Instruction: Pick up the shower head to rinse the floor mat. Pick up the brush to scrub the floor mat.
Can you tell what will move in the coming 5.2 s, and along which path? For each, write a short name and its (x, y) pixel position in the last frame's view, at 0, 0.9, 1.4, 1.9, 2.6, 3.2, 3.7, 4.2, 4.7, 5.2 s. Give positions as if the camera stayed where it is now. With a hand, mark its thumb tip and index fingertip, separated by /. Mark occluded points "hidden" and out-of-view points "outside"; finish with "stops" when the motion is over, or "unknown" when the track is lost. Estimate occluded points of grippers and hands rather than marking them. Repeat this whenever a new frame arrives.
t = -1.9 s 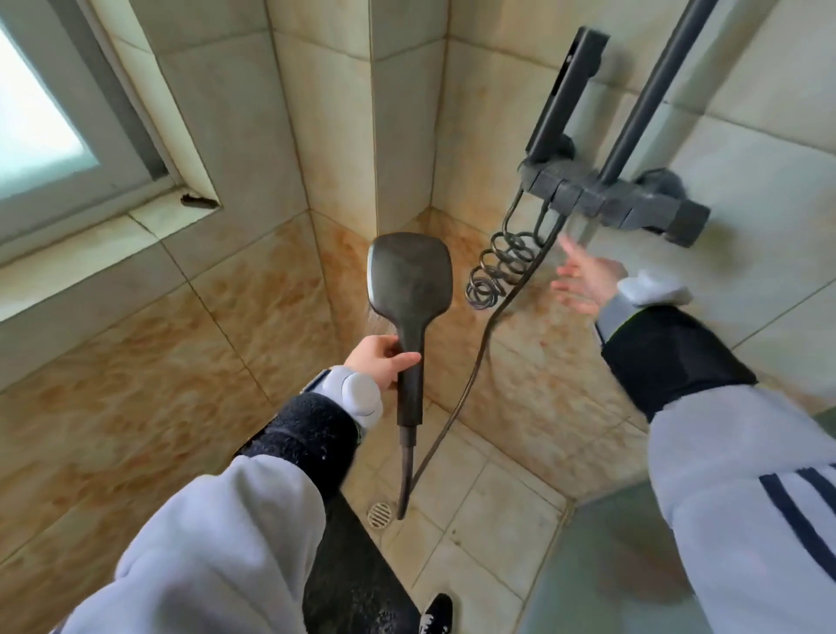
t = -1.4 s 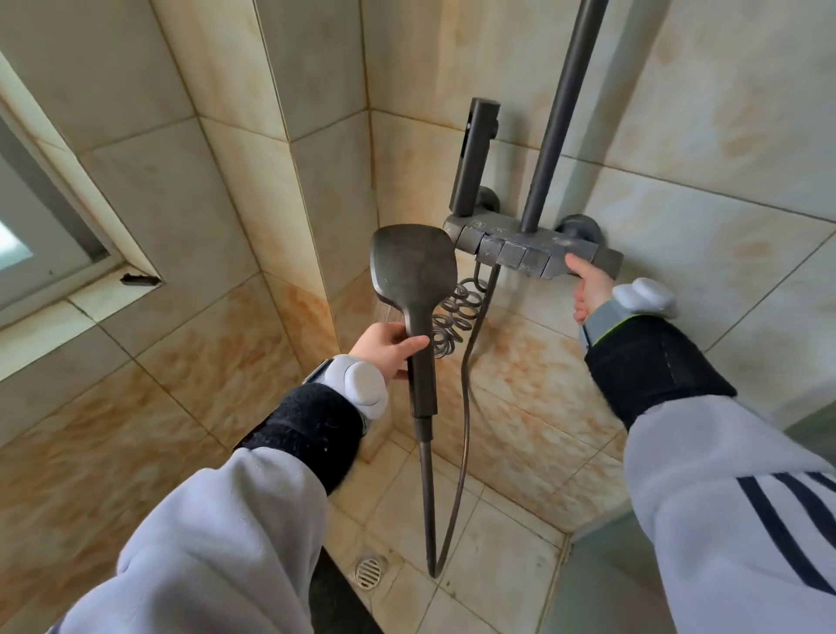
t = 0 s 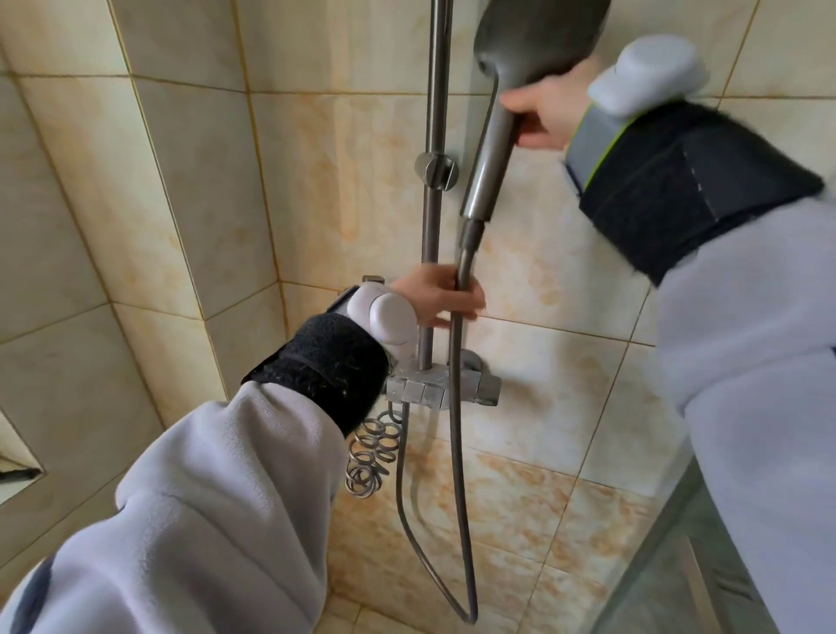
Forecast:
dark gray handheld shower head: (520, 72) hidden hidden (480, 67) hidden hidden hidden hidden hidden hidden

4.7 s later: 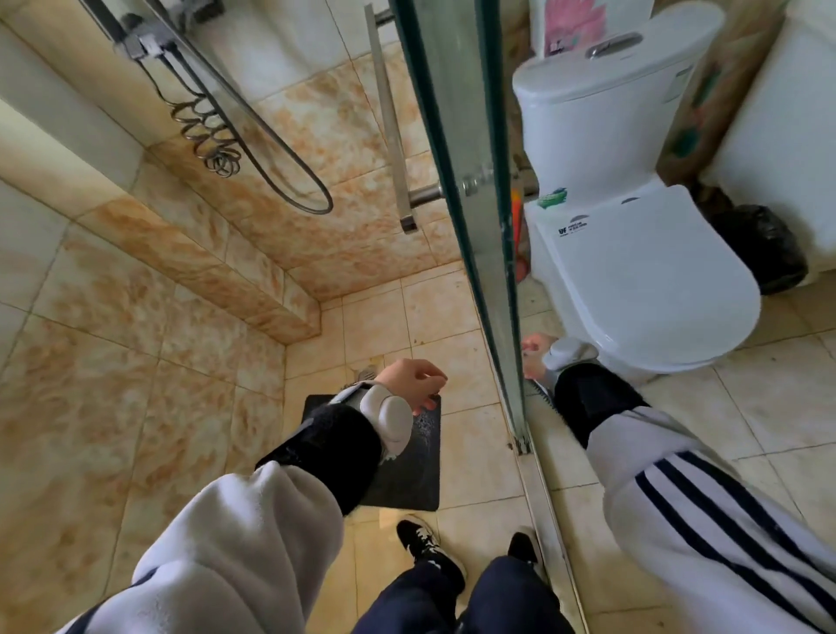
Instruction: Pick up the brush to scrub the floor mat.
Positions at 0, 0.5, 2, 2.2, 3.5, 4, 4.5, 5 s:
long-handled floor brush with white head and grip: (536, 382) (571, 409) (91, 444) (101, 408) (206, 411) (263, 457) (297, 451) (324, 458)
left hand: (440, 378)/(443, 380) (471, 386)/(471, 391) (157, 420)/(160, 429) (158, 390)/(137, 416) (223, 417)/(236, 414) (259, 470)/(271, 475) (277, 486)/(290, 483) (307, 495)/(312, 488)
right hand: (529, 359)/(524, 355) (572, 391)/(586, 403) (24, 408)/(37, 410) (43, 385)/(53, 373) (228, 423)/(205, 418) (298, 473)/(309, 476) (299, 469)/(308, 469) (335, 476)/(329, 484)

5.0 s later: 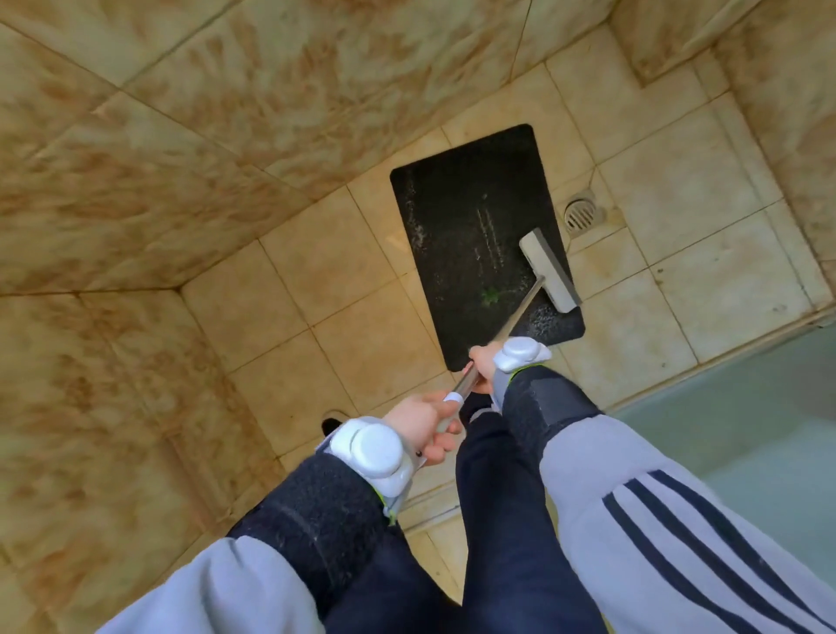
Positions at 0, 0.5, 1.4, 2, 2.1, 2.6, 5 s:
long-handled floor brush with white head and grip: (499, 340) (391, 374) (348, 383) (418, 350) (430, 349) (484, 345) (300, 362)
left hand: (456, 404)/(466, 397) (339, 439)/(356, 427) (316, 456)/(305, 469) (421, 402)/(408, 428) (422, 406)/(409, 430) (459, 399)/(449, 408) (274, 407)/(249, 423)
right hand: (474, 351)/(465, 363) (378, 384)/(371, 391) (343, 409)/(336, 412) (419, 368)/(415, 371) (426, 368)/(422, 371) (476, 359)/(468, 363) (294, 370)/(286, 367)

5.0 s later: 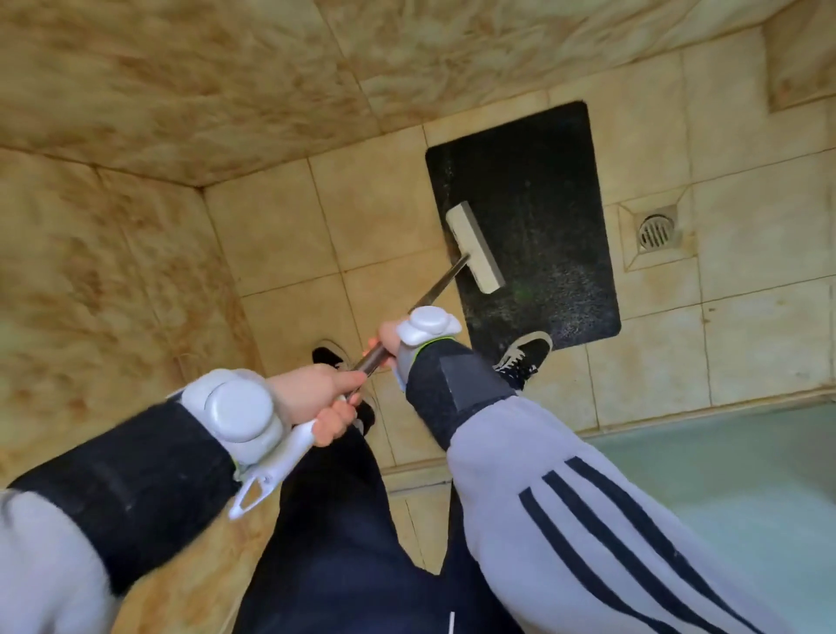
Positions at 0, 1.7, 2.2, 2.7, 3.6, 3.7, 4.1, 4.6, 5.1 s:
long-handled floor brush with white head and grip: (398, 333) hidden (309, 320) (363, 394) (369, 349) (375, 313) (391, 298) (251, 462) (349, 331)

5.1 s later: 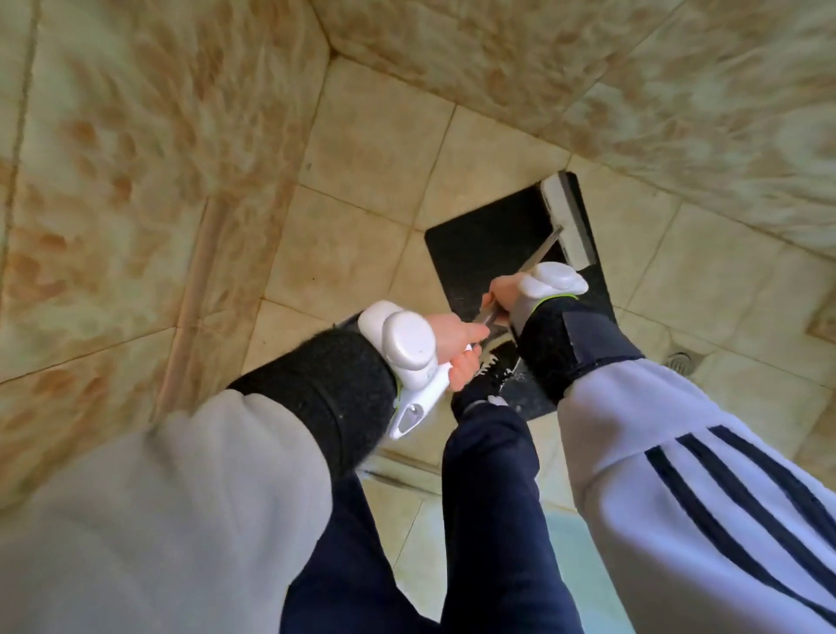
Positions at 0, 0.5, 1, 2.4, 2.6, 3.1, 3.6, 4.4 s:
long-handled floor brush with white head and grip: (494, 307) (407, 326) (490, 285) (396, 402) (501, 389) (349, 387) (432, 360) (384, 365)
left hand: (482, 338)/(470, 346) (383, 359)/(368, 374) (482, 314)/(470, 324) (373, 459)/(362, 479) (493, 437)/(488, 447) (325, 424)/(308, 436) (418, 389)/(401, 405) (371, 393)/(352, 408)
right hand: (496, 295)/(492, 294) (407, 309)/(401, 304) (497, 270)/(492, 268) (399, 379)/(392, 379) (496, 374)/(494, 377) (364, 363)/(360, 367) (436, 343)/(430, 353) (396, 337)/(393, 339)

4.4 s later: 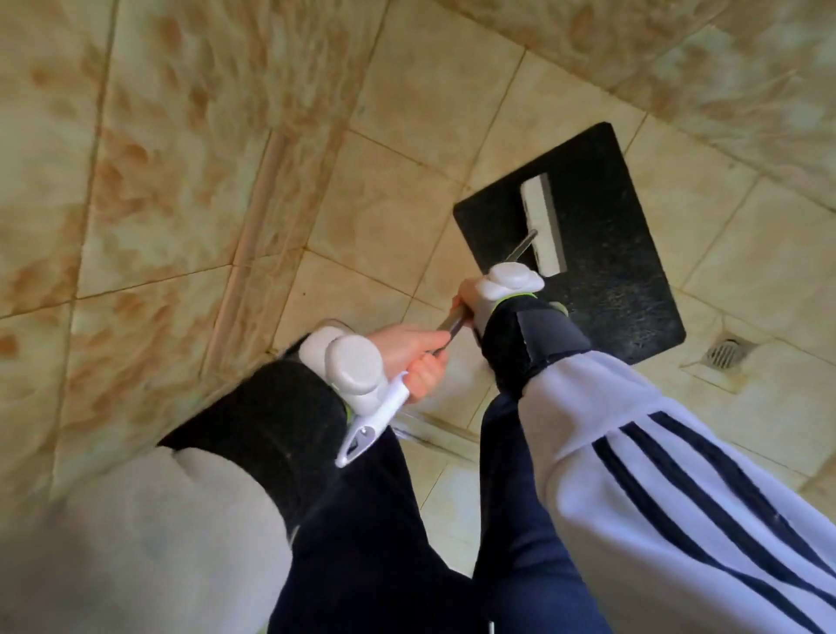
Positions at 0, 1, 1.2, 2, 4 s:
long-handled floor brush with white head and grip: (460, 318) (622, 299) (512, 245) (539, 247) (357, 397)
left hand: (453, 343)/(441, 355) (609, 308)/(614, 315) (516, 256)/(522, 258) (539, 261)/(540, 264) (342, 436)/(319, 468)
right hand: (464, 292)/(463, 293) (605, 280)/(615, 280) (503, 232)/(507, 231) (535, 230)/(533, 222) (364, 358)/(363, 361)

